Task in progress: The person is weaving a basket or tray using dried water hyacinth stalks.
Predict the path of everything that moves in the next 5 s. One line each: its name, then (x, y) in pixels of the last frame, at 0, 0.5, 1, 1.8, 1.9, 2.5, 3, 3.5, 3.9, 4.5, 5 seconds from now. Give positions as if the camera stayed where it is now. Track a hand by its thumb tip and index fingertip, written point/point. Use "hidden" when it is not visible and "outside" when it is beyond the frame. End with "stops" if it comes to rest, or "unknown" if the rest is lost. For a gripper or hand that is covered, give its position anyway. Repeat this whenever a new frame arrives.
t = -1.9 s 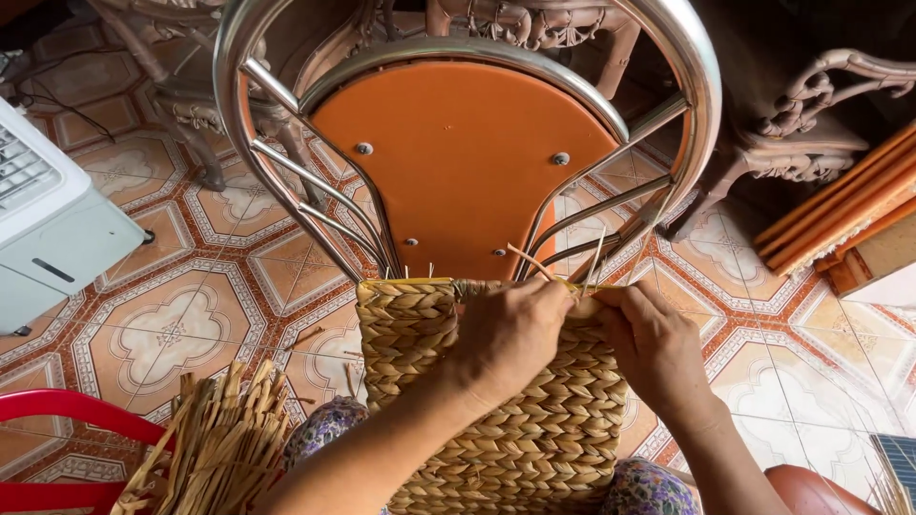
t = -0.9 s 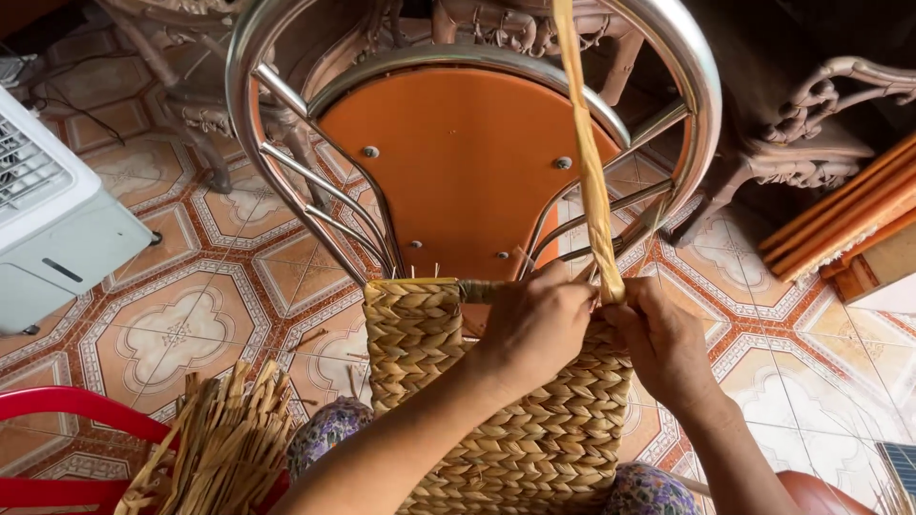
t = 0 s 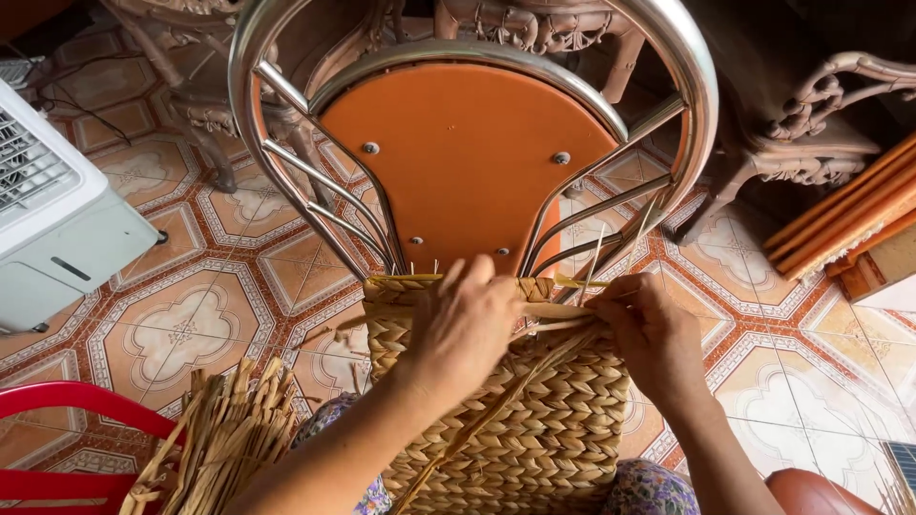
dried water hyacinth stalk: (532, 310) (553, 312) (512, 261) hidden hidden hidden (457, 312) (465, 207) (474, 238) (530, 345) (514, 361)
left hand: (533, 323)/(512, 301) (543, 314)/(529, 308) (551, 309)/(552, 294) (563, 341)/(566, 307) (545, 318)/(543, 288) (522, 325)/(530, 309) (427, 325)/(446, 352) (541, 328)/(531, 295) (539, 315)/(535, 302) (560, 311)/(553, 307) (566, 320)/(560, 311)
right hand: (603, 304)/(607, 298) (568, 335)/(565, 304) (587, 303)/(595, 293) (576, 310)/(567, 295) (577, 319)/(565, 294) (605, 311)/(598, 300) (560, 305)/(562, 294) (563, 298)/(567, 284) (586, 339)/(566, 295) (686, 274)/(671, 265) (579, 295)/(560, 289)

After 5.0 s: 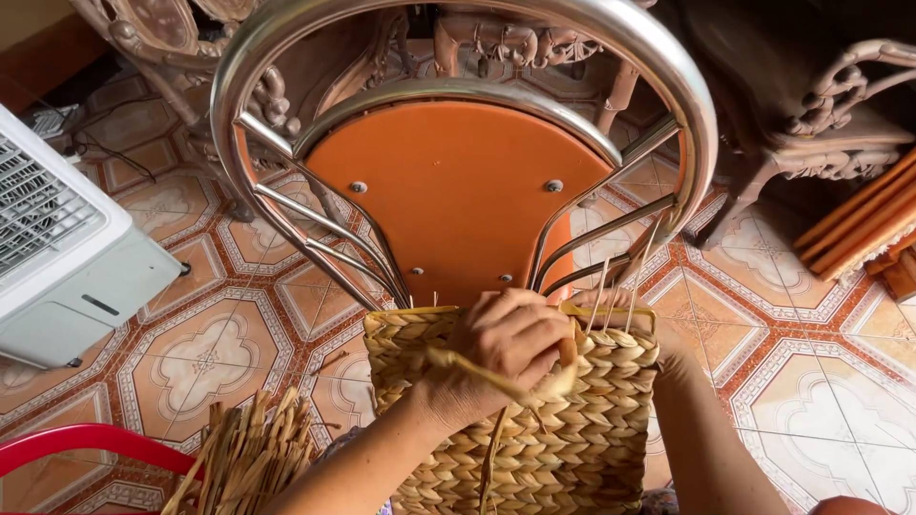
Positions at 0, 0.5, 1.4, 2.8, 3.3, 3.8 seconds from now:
woven water hyacinth panel: (511, 425) (508, 429) (513, 426) (538, 467) (488, 429) (476, 428)
dried water hyacinth stalk: (518, 391) (514, 352) (516, 421) hidden (587, 375) (516, 436)
left hand: (570, 346)/(563, 337) (564, 322)/(559, 323) (572, 344)/(570, 327) (565, 400)/(550, 387) (586, 418)/(567, 415) (520, 349)/(496, 337)

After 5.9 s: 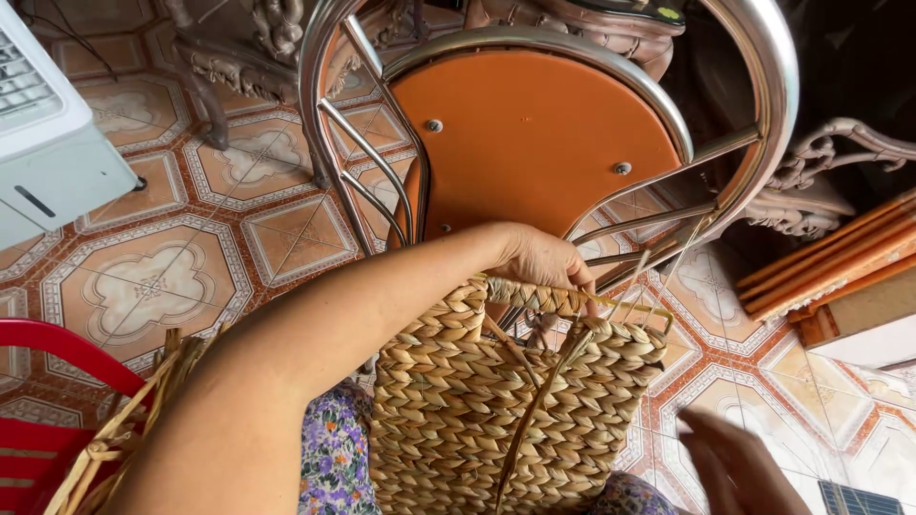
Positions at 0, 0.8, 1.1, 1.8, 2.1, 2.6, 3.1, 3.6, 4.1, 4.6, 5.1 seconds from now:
dried water hyacinth stalk: (532, 408) (527, 415) (519, 412) (686, 327) (691, 335) (604, 400) (590, 408) (598, 417) (593, 417) (593, 418) (579, 425)
left hand: (584, 317)/(592, 323) (588, 273)/(597, 306) (594, 272)/(605, 279) (577, 374)/(581, 346) (547, 337)/(570, 327) (552, 340)/(549, 321) (555, 372)/(558, 322) (604, 291)/(601, 277) (601, 315)/(602, 287) (613, 312)/(622, 306) (640, 328)/(648, 320)
right hand: (684, 495)/(686, 463) (547, 361)/(560, 317) (562, 344)/(571, 331) (851, 339)/(784, 339) (886, 366)/(828, 373) (747, 331)/(725, 325) (594, 305)/(568, 306) (627, 293)/(616, 289) (619, 316)/(606, 307) (606, 315)/(594, 309) (626, 322)/(604, 317)

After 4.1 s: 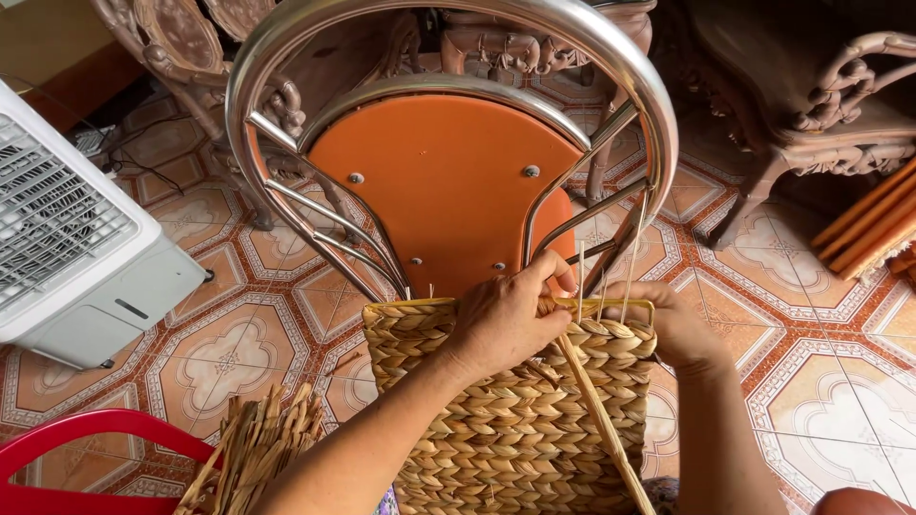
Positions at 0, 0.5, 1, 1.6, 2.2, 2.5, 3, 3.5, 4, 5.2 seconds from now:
woven water hyacinth panel: (512, 418) (512, 419) (512, 422) (505, 413) (495, 386) (504, 404) (510, 405) (506, 401) (511, 404) (502, 409)
dried water hyacinth stalk: (600, 415) (597, 416) (576, 424) (565, 415) (547, 349) (547, 349) (578, 339) (605, 329) (631, 320) (648, 311)
left hand: (565, 312)/(561, 286) (572, 307)/(578, 300) (591, 317)/(592, 308) (545, 311)/(538, 288) (736, 422)/(789, 405) (594, 290)/(604, 293) (556, 306)/(572, 298) (561, 290)/(557, 287) (577, 297)/(587, 297) (590, 301)/(590, 299)
right hand: (609, 309)/(597, 303) (598, 311)/(587, 308) (613, 314)/(593, 313) (767, 286)/(744, 298) (618, 396)/(610, 379) (889, 378)/(863, 406) (633, 333)/(624, 320) (598, 317)/(596, 319) (665, 341)/(675, 337) (606, 327)/(602, 311)

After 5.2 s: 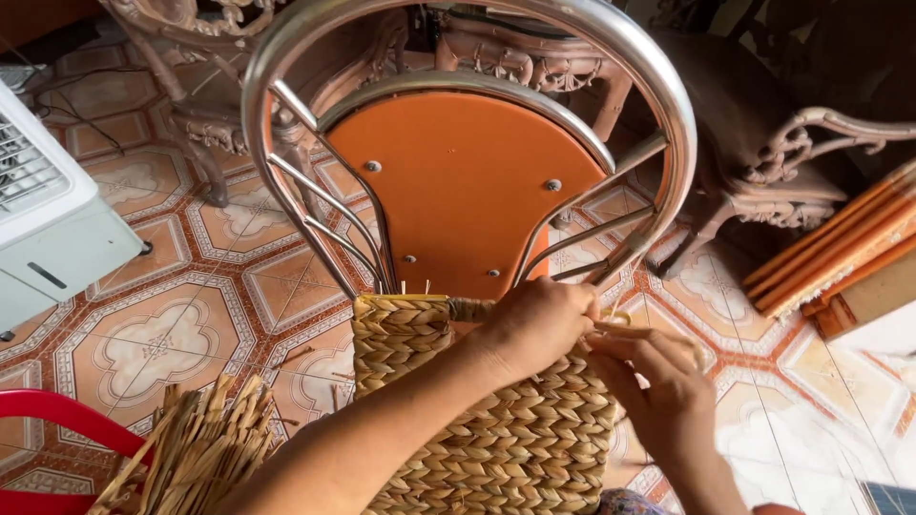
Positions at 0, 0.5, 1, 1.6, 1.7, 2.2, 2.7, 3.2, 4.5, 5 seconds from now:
woven water hyacinth panel: (484, 418) (485, 415) (479, 416) (483, 412) (483, 411) (475, 406) (483, 411) (486, 411) (479, 404) (474, 399)
dried water hyacinth stalk: (644, 335) (647, 392) (637, 332) (729, 297) (730, 319) (622, 395) (625, 401) (691, 373) hidden hidden
left hand: (592, 319)/(591, 317) (588, 303)/(584, 294) (616, 335)/(607, 329) (600, 316)/(590, 319) (607, 323)/(597, 311) (598, 304)/(602, 309) (598, 280)/(595, 266) (626, 319)/(614, 308) (631, 368)/(613, 347) (626, 328)/(612, 312)
right hand: (610, 349)/(610, 333) (649, 357)/(644, 350) (665, 345)/(661, 326) (681, 352)/(686, 338) (639, 345)/(636, 332) (664, 342)/(654, 315) (658, 351)/(656, 356) (651, 431)/(654, 412) (605, 324)/(592, 318) (610, 309)/(581, 319)

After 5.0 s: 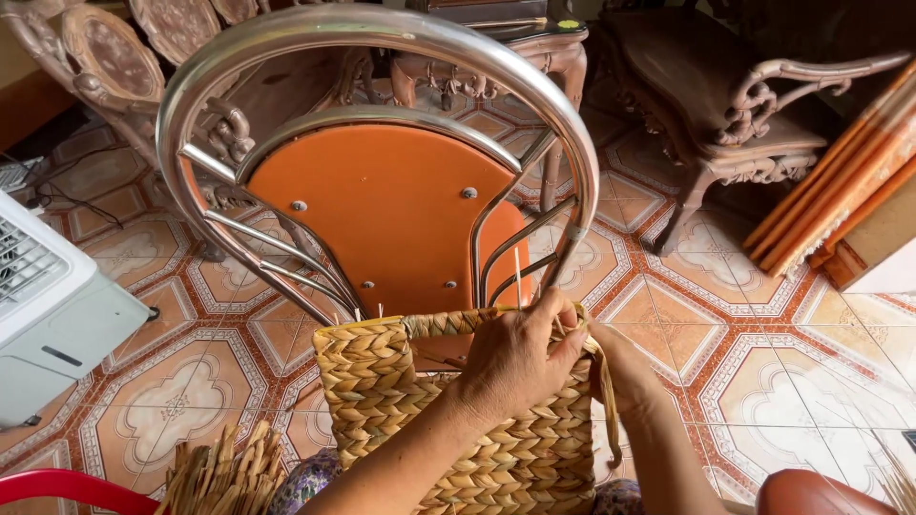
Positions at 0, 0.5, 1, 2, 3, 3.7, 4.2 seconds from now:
woven water hyacinth panel: (464, 423) (465, 429) (465, 431) (467, 426) (467, 433) (472, 438) (473, 446)
left hand: (581, 332)/(565, 319) (584, 328)/(583, 316) (554, 291)/(570, 313) (567, 347)/(568, 325) (563, 326)/(547, 324) (589, 323)/(578, 326) (592, 333)/(578, 328)
right hand: (580, 314)/(556, 328) (673, 299)/(680, 311) (631, 358)/(621, 343) (610, 338)/(582, 322) (580, 348)/(588, 310) (586, 347)/(598, 317) (596, 340)/(603, 315)

